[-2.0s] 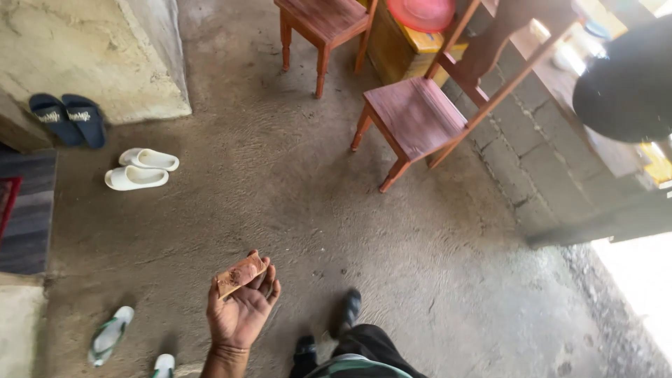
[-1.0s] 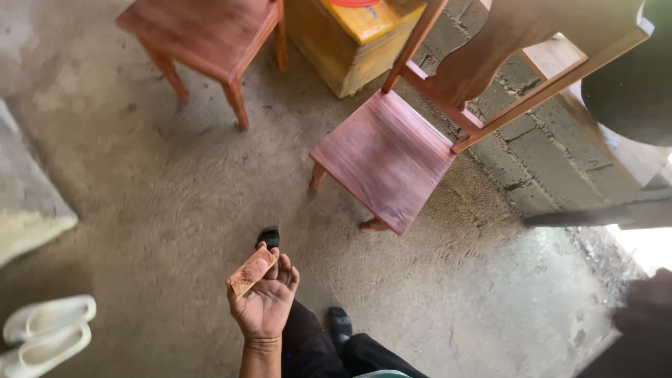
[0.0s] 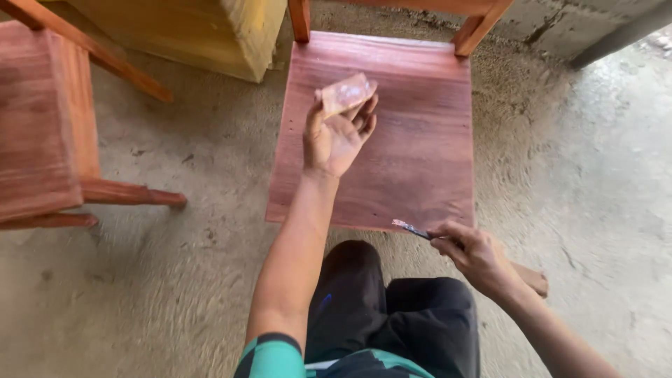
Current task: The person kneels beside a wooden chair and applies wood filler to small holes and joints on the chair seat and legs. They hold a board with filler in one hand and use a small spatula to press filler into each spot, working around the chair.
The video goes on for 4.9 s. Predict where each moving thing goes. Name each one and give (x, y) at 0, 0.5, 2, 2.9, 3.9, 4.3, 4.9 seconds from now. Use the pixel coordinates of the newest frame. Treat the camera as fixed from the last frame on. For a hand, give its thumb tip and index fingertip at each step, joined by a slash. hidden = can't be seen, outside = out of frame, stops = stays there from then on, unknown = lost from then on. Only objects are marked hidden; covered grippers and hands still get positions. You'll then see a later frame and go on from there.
small wooden block with filler: (344, 93) (384, 85) (377, 77) (370, 87) hidden hidden hidden
narrow wooden-handled spatula: (478, 256) (438, 234) (436, 256) (439, 276) (449, 168) (426, 159) (425, 155)
left hand: (315, 97)/(350, 74) (361, 85)/(391, 68) (354, 80)/(384, 68) (353, 85)/(385, 73) (357, 86)/(389, 74) (351, 86)/(387, 78) (357, 84)/(382, 79)
right hand: (437, 243)/(434, 234) (408, 227)/(408, 217) (402, 242)/(406, 228) (420, 263)/(405, 230) (407, 207)/(413, 198) (396, 196)/(402, 188) (397, 192)/(408, 183)

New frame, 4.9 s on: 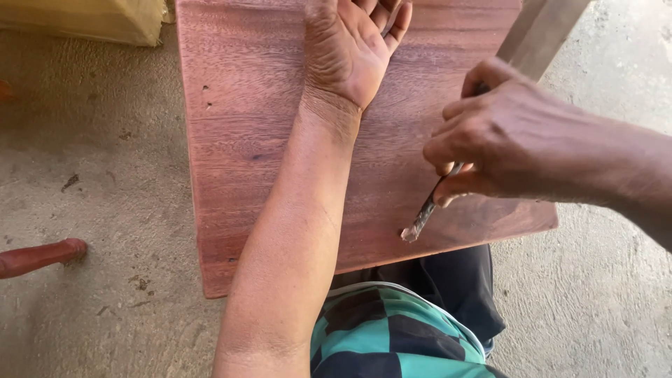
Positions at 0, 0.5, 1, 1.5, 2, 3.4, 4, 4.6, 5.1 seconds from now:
narrow wooden-handled spatula: (494, 110) (497, 110) (523, 124) (567, 242) (530, 314) (613, 306) (612, 313) (599, 346) (649, 363)
right hand: (445, 192)/(462, 171) (452, 191)/(469, 174) (450, 205)/(474, 186) (496, 250)/(505, 247) (471, 286)/(462, 251) (564, 261)/(564, 240) (573, 267)/(562, 251) (566, 254)/(537, 243) (588, 263)/(552, 250)

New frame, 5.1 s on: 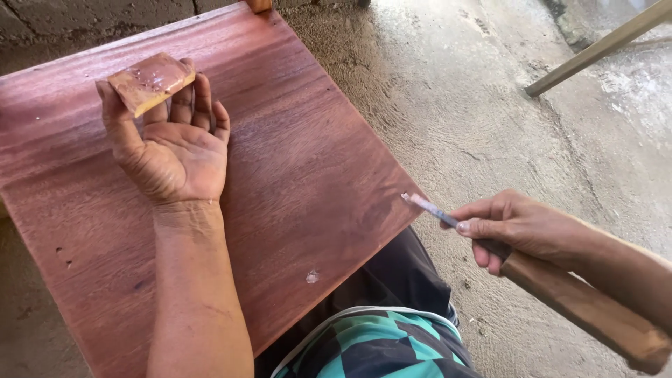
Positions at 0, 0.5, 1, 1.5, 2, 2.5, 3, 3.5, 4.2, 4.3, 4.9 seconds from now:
small wooden block with filler: (151, 83) (152, 83) (158, 89) (154, 86) (152, 84) (154, 84) (153, 85) (239, 91) (285, 120) (254, 100) (233, 81)
narrow wooden-handled spatula: (536, 275) (502, 262) (498, 207) (513, 191) (497, 184) (519, 182) (537, 167) (511, 164) (481, 179) (476, 170) (377, 156)
left hand: (103, 97)/(166, 62) (103, 100)/(164, 67) (112, 104)/(169, 70) (108, 98)/(165, 67) (108, 97)/(164, 68) (110, 94)/(166, 66) (112, 94)/(164, 65) (166, 90)/(227, 57) (260, 139)/(271, 70) (233, 118)/(255, 62) (192, 87)/(236, 70)
right hand: (460, 221)/(440, 221) (444, 230)/(436, 219) (476, 203)/(439, 193) (474, 192)/(439, 181) (457, 196)/(438, 188) (458, 194)/(434, 192) (467, 189)/(439, 186) (467, 172)/(441, 149) (389, 159)/(388, 153) (388, 143)/(390, 151) (315, 118)/(327, 131)

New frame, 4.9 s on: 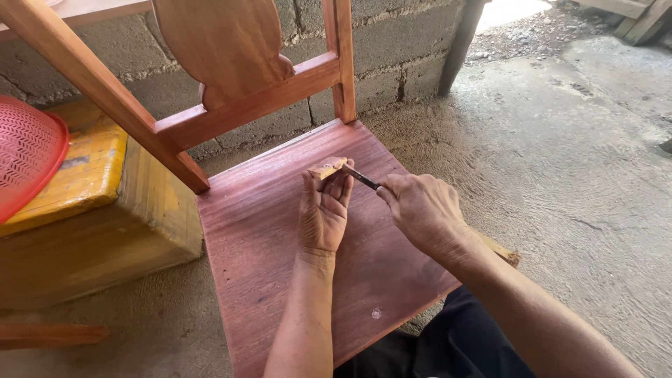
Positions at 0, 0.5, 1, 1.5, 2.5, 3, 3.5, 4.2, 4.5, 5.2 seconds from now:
small wooden block with filler: (329, 168) (336, 167) (300, 174) (280, 176) stops
narrow wooden-handled spatula: (430, 214) (438, 215) (568, 242) (591, 256) (599, 238) (600, 240) (600, 242) (597, 326) (576, 336) (493, 191)
left hand: (305, 173)/(332, 161) (321, 178)/(330, 157) (284, 183)/(301, 169) (264, 187)/(281, 169) (260, 188)/(279, 170) (261, 188)/(278, 169) (263, 187)/(279, 169) (263, 185)/(280, 168) (260, 186)/(279, 168) (256, 189)/(273, 173)
right hand: (380, 188)/(391, 197) (387, 192)/(387, 191) (513, 228)/(501, 222) (524, 268)/(512, 254) (519, 259)/(525, 254) (528, 264)/(544, 260) (523, 262)/(530, 257) (531, 283)/(536, 291) (512, 286)/(520, 298) (459, 180)/(457, 189)

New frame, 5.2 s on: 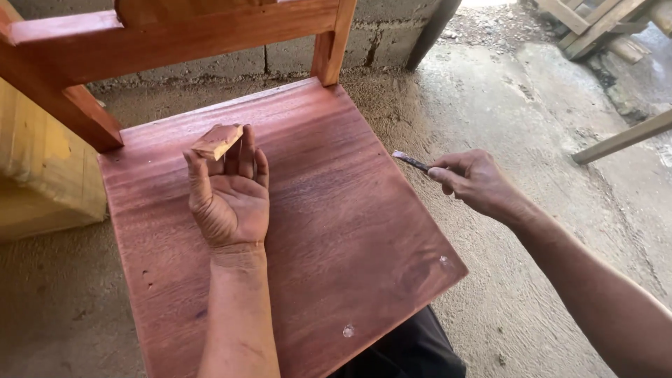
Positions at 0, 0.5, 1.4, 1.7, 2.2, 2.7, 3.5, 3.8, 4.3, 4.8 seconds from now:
narrow wooden-handled spatula: (467, 189) (459, 190) (481, 182) (486, 179) (469, 195) (487, 173) (456, 200) (493, 181) (478, 190) (475, 188)
right hand: (435, 171)/(429, 180) (415, 175)/(414, 177) (426, 169)/(424, 170) (420, 166)/(426, 167) (405, 182)/(415, 161) (433, 158)/(426, 154) (416, 179)/(411, 178) (432, 171)/(427, 170) (425, 175)/(424, 174) (409, 175)/(425, 182)

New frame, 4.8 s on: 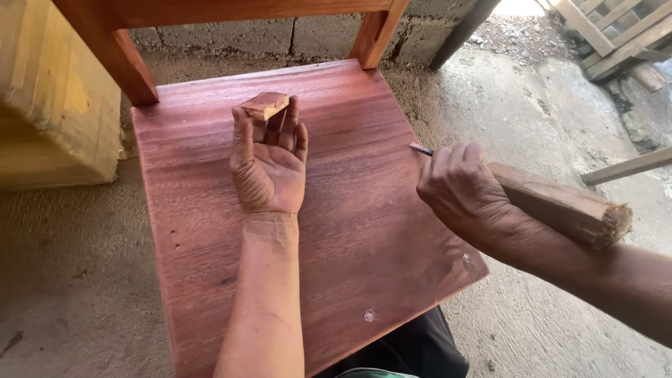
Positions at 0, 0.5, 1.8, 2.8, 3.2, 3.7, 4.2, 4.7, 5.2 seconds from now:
small wooden block with filler: (265, 105) (267, 106) (274, 109) (268, 110) (262, 115) (260, 111) (284, 107) (290, 105) (282, 110)
narrow wooden-handled spatula: (509, 188) (528, 166) (485, 192) (492, 221) (500, 211) (470, 144) (443, 134) (447, 115) (453, 119)
left hand: (239, 118)/(261, 101) (238, 117)/(262, 100) (247, 117)/(266, 102) (240, 118)/(263, 103) (231, 126)/(264, 108) (222, 120)/(262, 101) (252, 114)/(274, 98) (263, 108)/(283, 91) (258, 113)/(278, 96)
right hand: (441, 168)/(458, 177) (480, 146)/(471, 148) (447, 177)/(446, 182) (449, 183)/(447, 196) (455, 171)/(451, 185) (439, 120)/(432, 122) (411, 99)/(408, 105) (414, 93)/(409, 99) (412, 99)/(413, 110)

